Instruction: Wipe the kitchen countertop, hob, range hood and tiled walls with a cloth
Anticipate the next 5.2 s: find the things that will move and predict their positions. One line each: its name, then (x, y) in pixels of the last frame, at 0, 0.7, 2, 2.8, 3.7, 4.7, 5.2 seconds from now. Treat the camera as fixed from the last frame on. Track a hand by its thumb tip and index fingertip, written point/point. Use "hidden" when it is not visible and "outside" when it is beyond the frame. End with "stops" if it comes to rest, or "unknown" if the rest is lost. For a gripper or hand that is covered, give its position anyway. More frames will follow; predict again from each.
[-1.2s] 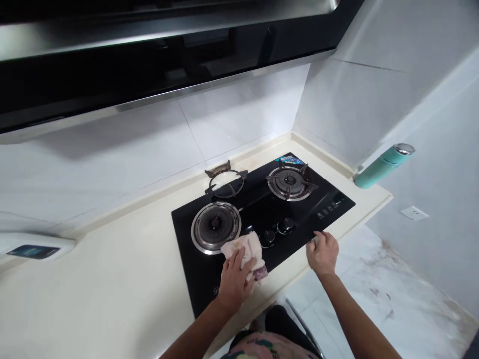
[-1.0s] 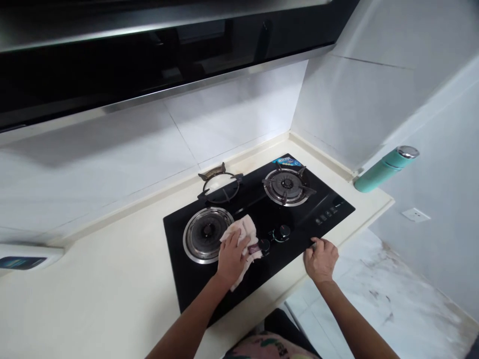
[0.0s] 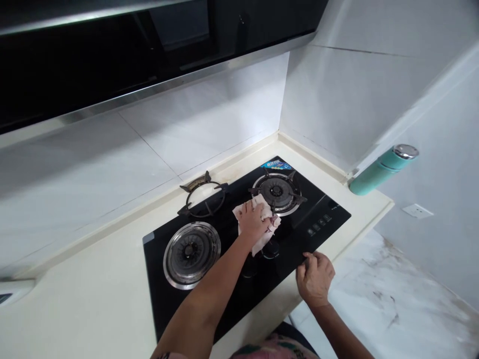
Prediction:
pale pink cloth with purple band: (257, 221) (245, 220) (236, 226) (209, 331) (233, 313) (247, 350) hidden
left hand: (267, 218)/(263, 206) (257, 220)/(256, 209) (244, 226)/(248, 216) (223, 344)/(227, 322) (175, 351)/(184, 326) outside (162, 343)/(170, 329)
right hand: (304, 263)/(305, 254) (305, 264)/(306, 255) (304, 265)/(306, 257) (308, 265)/(310, 256) (229, 313)/(231, 283) outside/(246, 346) unknown

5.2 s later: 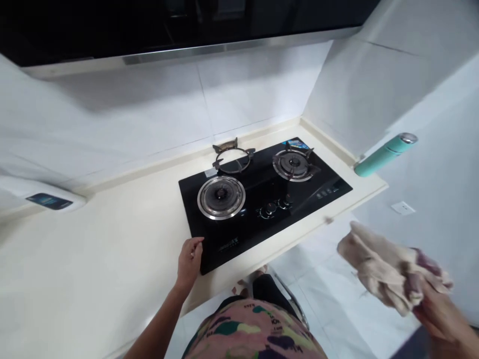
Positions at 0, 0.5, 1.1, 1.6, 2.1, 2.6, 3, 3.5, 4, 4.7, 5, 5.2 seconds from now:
pale pink cloth with purple band: hidden hidden (309, 209) (304, 206) (306, 205) (278, 237) (249, 210) (248, 212) (218, 230) (203, 218) (194, 197) (196, 189)
left hand: (199, 244)/(202, 241) (211, 241)/(213, 238) (221, 238)/(224, 232) (221, 238)/(223, 232) (221, 238)/(221, 232) (221, 240)/(223, 233) (221, 241)/(224, 233) (223, 242)/(221, 233) (214, 243)/(207, 230) (209, 226)/(204, 211) (195, 203)/(192, 193) (198, 187)/(193, 183)

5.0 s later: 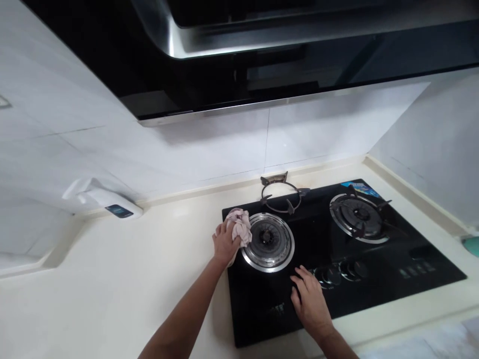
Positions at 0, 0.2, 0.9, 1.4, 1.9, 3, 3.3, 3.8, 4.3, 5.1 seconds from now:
pale pink cloth with purple band: (237, 228) (241, 220) (274, 227) (265, 227) (252, 238) (265, 281) (230, 241) (250, 215) (276, 224) (267, 263)
left hand: (237, 236)/(235, 223) (244, 218)/(238, 212) (288, 241)/(287, 229) (272, 220)/(272, 217) (255, 228)/(249, 221) (270, 283)/(269, 264) (227, 235)/(228, 230) (265, 215)/(262, 211) (296, 235)/(292, 228) (284, 290)/(283, 272)
right hand: (295, 287)/(290, 278) (295, 287)/(289, 278) (295, 287)/(289, 278) (295, 288)/(290, 279) (296, 287)/(290, 278) (296, 288)/(292, 280) (295, 287)/(290, 279) (295, 287)/(289, 277) (296, 286)/(289, 278) (302, 287)/(298, 283)

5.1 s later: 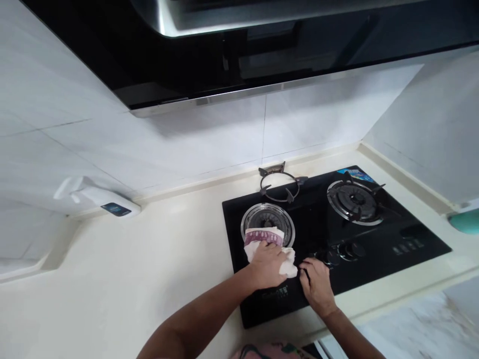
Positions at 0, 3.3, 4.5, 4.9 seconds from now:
pale pink cloth with purple band: (269, 250) (198, 211) (242, 203) (233, 221)
left hand: (287, 274)/(285, 258) (211, 206)/(203, 199) (257, 204)/(253, 195) (248, 224)/(244, 213)

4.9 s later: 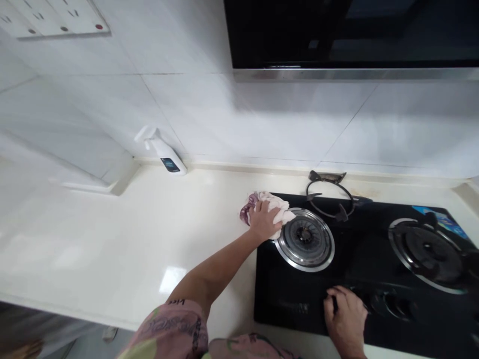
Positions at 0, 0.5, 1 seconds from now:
pale pink cloth with purple band: (266, 212) (264, 271) (234, 305)
left hand: (281, 221)/(279, 209) (285, 286)/(281, 263) (250, 324)/(247, 295)

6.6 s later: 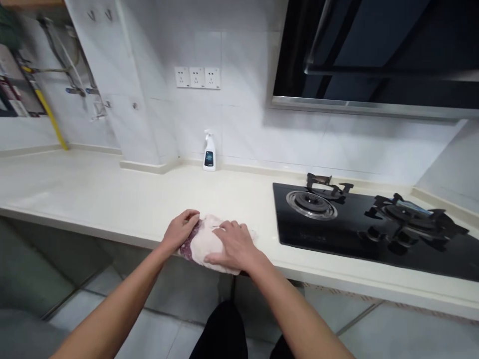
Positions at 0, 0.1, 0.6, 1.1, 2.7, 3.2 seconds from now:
pale pink cloth with purple band: (213, 243) (215, 244) (382, 286) (448, 270) (446, 296) hidden
right hand: (204, 260)/(213, 236) (218, 262)/(222, 240) (399, 304)/(400, 285) (427, 260)/(431, 252) (454, 314)/(446, 287) unknown

